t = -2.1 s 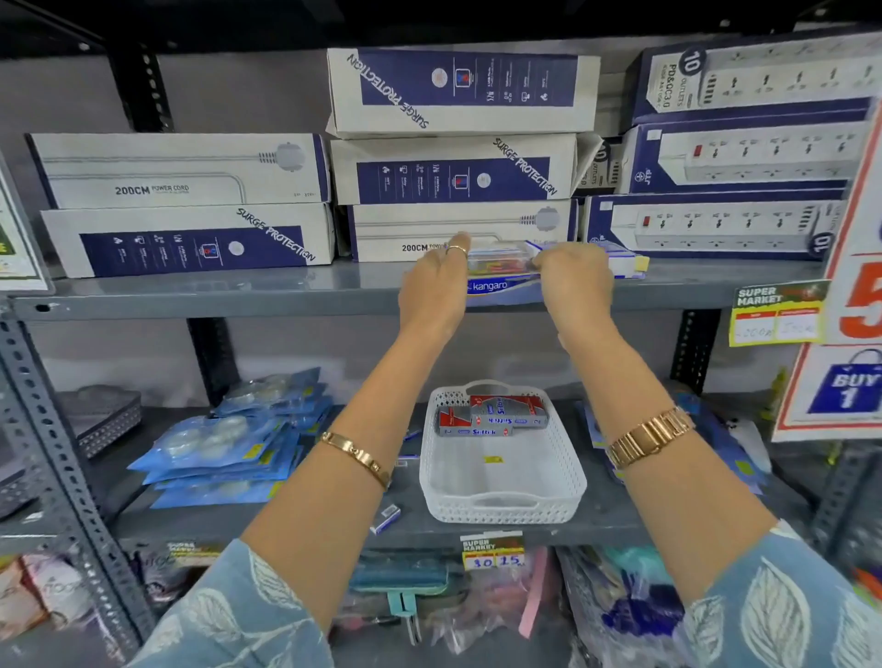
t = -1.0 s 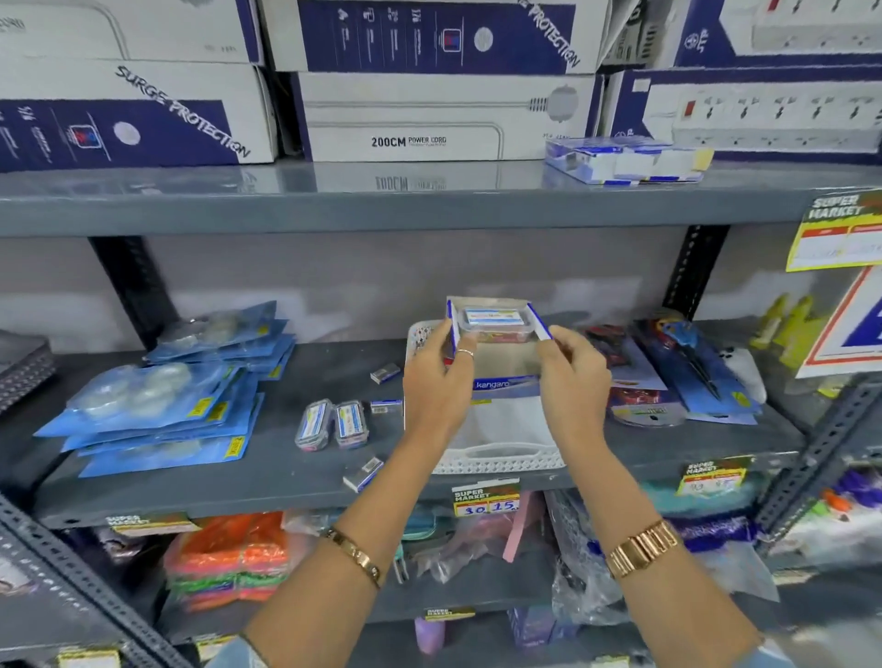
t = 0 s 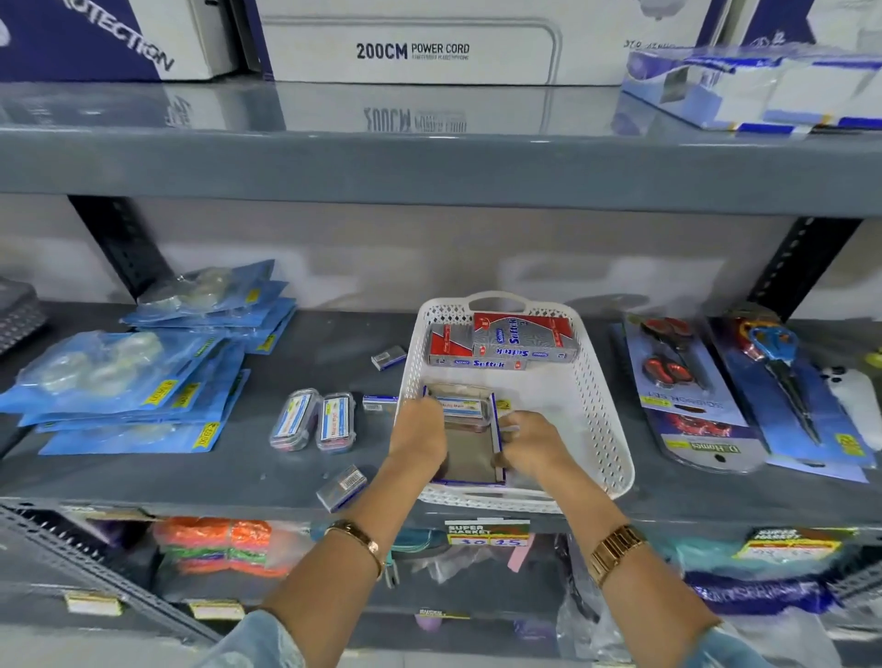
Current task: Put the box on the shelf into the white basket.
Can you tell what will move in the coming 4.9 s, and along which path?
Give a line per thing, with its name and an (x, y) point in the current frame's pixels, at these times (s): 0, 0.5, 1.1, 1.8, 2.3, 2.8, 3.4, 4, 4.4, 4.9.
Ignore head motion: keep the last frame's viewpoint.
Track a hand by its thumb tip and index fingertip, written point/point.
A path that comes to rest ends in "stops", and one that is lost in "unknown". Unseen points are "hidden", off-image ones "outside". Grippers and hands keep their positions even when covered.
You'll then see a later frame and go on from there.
full carton of blue staple boxes: (751, 90) (751, 90) (751, 90) (751, 90) (770, 97) (768, 104) (826, 118) (807, 358) (624, 414) (550, 403)
left hand: (424, 419)/(424, 415) (421, 414)/(428, 401) (480, 320)/(473, 293) (650, 113)/(626, 25) outside/(664, 6) outside/(661, 41) outside/(843, 96) outside/(857, 344) (688, 609)/(620, 388) (565, 485)/(554, 383)
right hand: (492, 468)/(491, 432) (505, 455)/(504, 427) (546, 369)/(547, 328) outside outside outside/(817, 47) outside outside (694, 445)/(692, 447) (604, 411)/(583, 389)

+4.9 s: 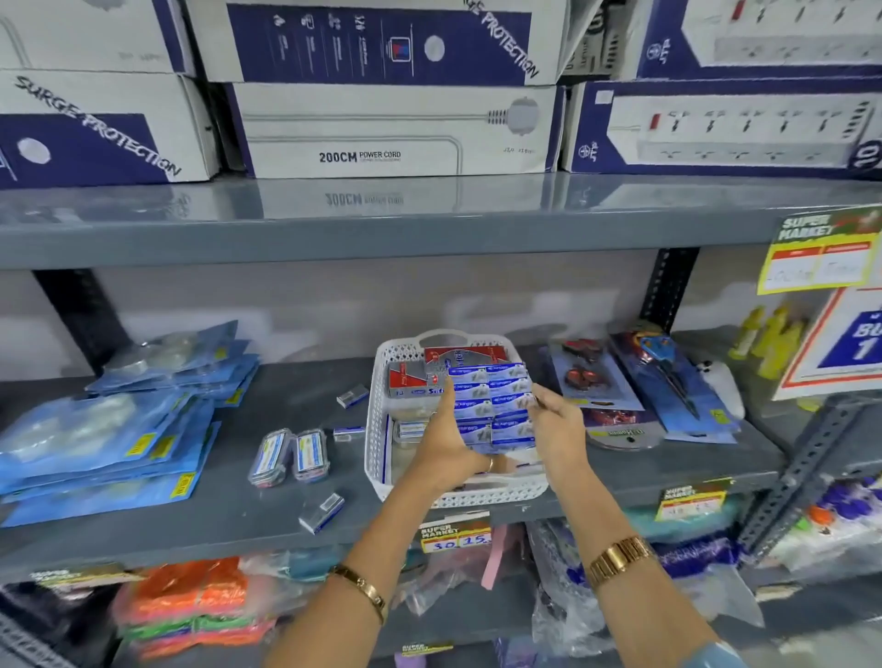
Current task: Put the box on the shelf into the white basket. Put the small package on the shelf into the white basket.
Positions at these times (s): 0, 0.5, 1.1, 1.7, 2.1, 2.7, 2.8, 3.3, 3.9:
full carton of blue staple boxes: (492, 408) (491, 437) (491, 450) (496, 450) (488, 444) (505, 439) stops
left hand: (507, 462)/(488, 382) (504, 458)/(481, 400) (511, 457)/(470, 416) (479, 424)/(480, 421) (456, 416)/(453, 384) (324, 452)/(307, 400) (304, 468)/(280, 415) (249, 492)/(214, 448) (281, 467)/(247, 457)
right hand: (530, 404)/(514, 390) (526, 429)/(510, 429) (514, 426)/(509, 436) (512, 416)/(504, 404) (511, 408)/(504, 380) (418, 425)/(416, 379) (391, 437)/(382, 389) (310, 461)/(295, 418) (295, 435)/(281, 403)

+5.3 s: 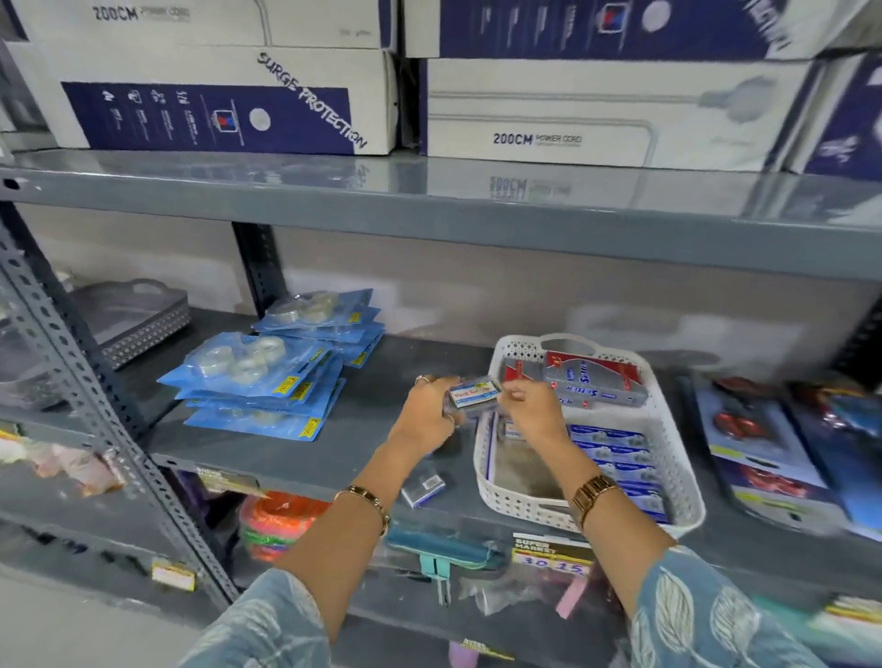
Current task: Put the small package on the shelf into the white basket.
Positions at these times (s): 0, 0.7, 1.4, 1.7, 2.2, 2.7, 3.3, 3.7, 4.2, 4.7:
small clear plastic case with label: (473, 397) (532, 444) (531, 451) stops
small clear plastic case with label: (418, 432) (418, 432) (418, 432) (418, 432) (418, 432) (418, 432) (418, 432) (419, 429) (418, 433) (409, 407)
left hand: (459, 419)/(458, 378) (503, 451)/(515, 437) (506, 456)/(513, 438) (506, 456)/(512, 437) (500, 445)/(503, 434) (492, 420)/(497, 413) (413, 432)/(392, 423) (434, 447)/(405, 442) (435, 450)/(408, 426) (403, 432)/(384, 397)
right hand: (501, 395)/(502, 387) (562, 448)/(565, 461) (553, 448)/(559, 457) (554, 448)/(558, 463) (570, 443)/(573, 439) (559, 426)/(558, 425) (469, 384)/(454, 374) (432, 394)/(425, 388) (424, 401)/(417, 415) (429, 381)/(428, 396)

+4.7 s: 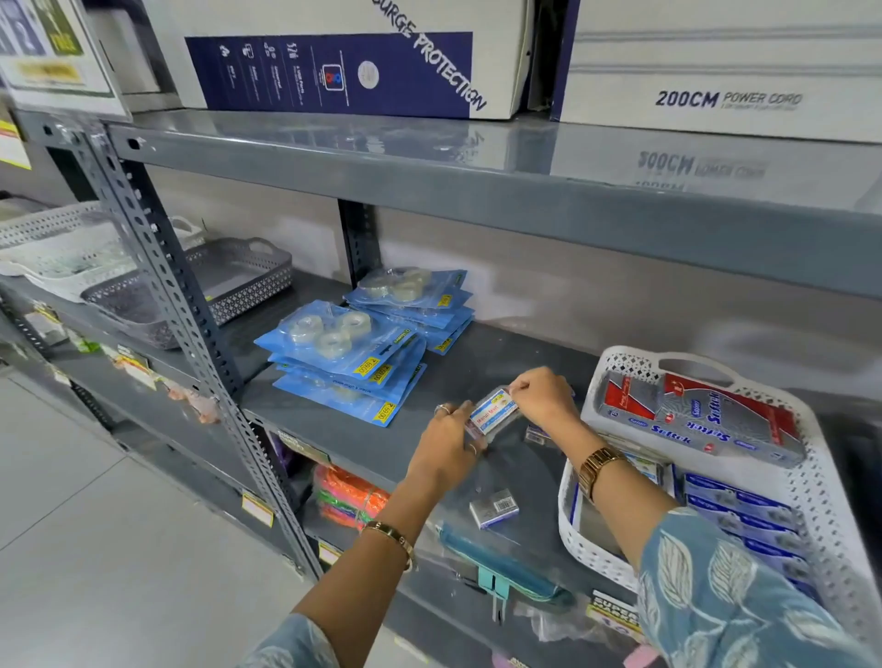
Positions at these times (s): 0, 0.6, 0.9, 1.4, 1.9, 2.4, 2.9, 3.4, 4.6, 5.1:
small clear plastic case with label: (492, 412) (604, 435) (642, 497) (629, 529) (627, 534) stops
small blue staple box: (493, 508) (493, 508) (493, 508) (493, 508) (493, 508) (493, 508) (493, 508) (493, 508) (487, 462) (614, 462)
left hand: (481, 440)/(466, 397) (580, 456)/(592, 423) (615, 511)/(621, 473) (600, 517)/(602, 501) (604, 526)/(605, 496) (597, 501)/(604, 490) (515, 464)/(507, 439) (474, 535)/(471, 490) (459, 556)/(460, 455) (511, 573)/(511, 483)
right hand: (518, 387)/(514, 403) (645, 430)/(635, 443) (676, 496)/(671, 503) (674, 523)/(662, 524) (662, 528)/(673, 530) (677, 518)/(679, 508) (616, 439)/(597, 437) (516, 471)/(495, 468) (507, 472)/(506, 489) (637, 471)/(629, 481)

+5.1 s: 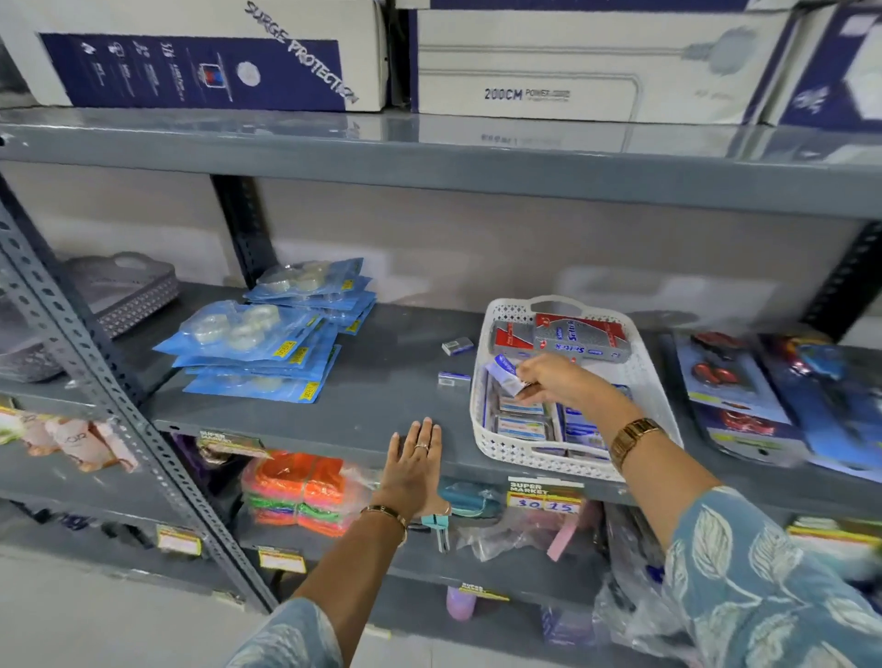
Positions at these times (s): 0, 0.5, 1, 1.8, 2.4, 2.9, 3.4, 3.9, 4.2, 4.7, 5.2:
small blue staple box: (506, 375) (595, 424) (595, 428) (589, 433) stops
small blue staple box: (453, 380) (453, 380) (453, 380) (453, 380) (453, 380) (453, 380) (453, 380) (446, 374) (446, 359) (505, 360) (615, 433)
left hand: (446, 488)/(433, 419) (467, 494)/(445, 420) (460, 489)/(446, 420) (455, 488)/(446, 420) (455, 475)/(443, 419) (419, 438)/(402, 399) (434, 423)/(398, 390) (434, 424)/(398, 392) (438, 428)/(404, 397) (471, 457)/(440, 418) (502, 481)/(462, 434)
right hand: (522, 377)/(517, 383) (602, 408)/(594, 418) (603, 420)/(602, 427) (595, 442)/(586, 430) (590, 433)/(572, 416) (473, 353)/(464, 348) (449, 369)/(443, 359) (439, 368)/(436, 357) (443, 347)/(439, 346) (520, 379)/(516, 360) (611, 416)/(612, 406)

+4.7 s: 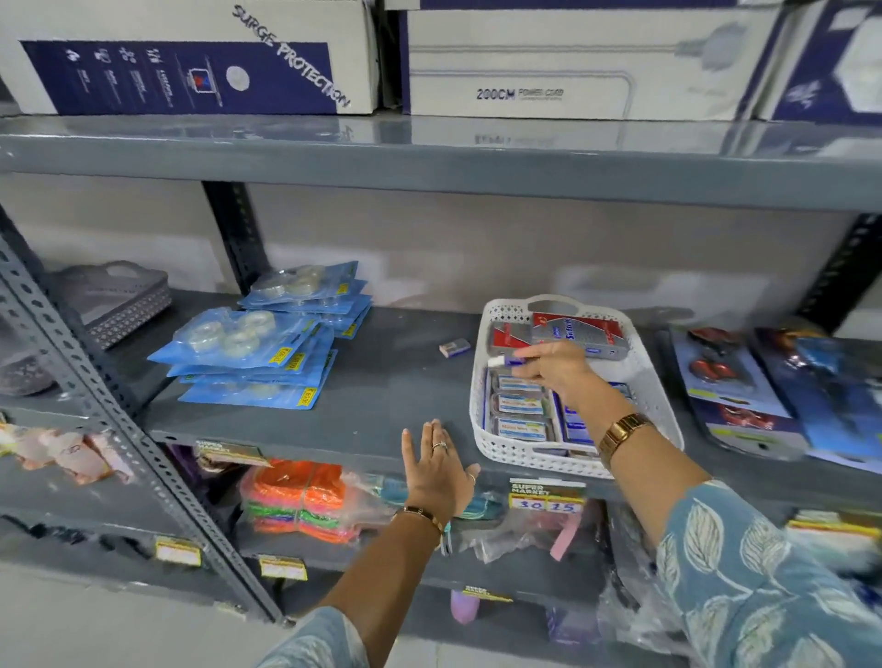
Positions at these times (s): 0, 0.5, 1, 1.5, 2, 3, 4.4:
small blue staple box: (503, 361) (615, 432) (615, 434) (620, 442) hidden hidden hidden
left hand: (472, 459)/(439, 421) (503, 483)/(462, 436) (502, 486)/(463, 436) (500, 483)/(462, 433) (501, 483)/(462, 432) (459, 451)/(432, 414) (437, 419)/(409, 390)
right hand: (519, 379)/(514, 360) (611, 415)/(611, 404) (604, 422)/(612, 415) (608, 440)/(621, 433) (600, 430)/(582, 433) (558, 371)/(539, 372) (456, 343)/(447, 344)

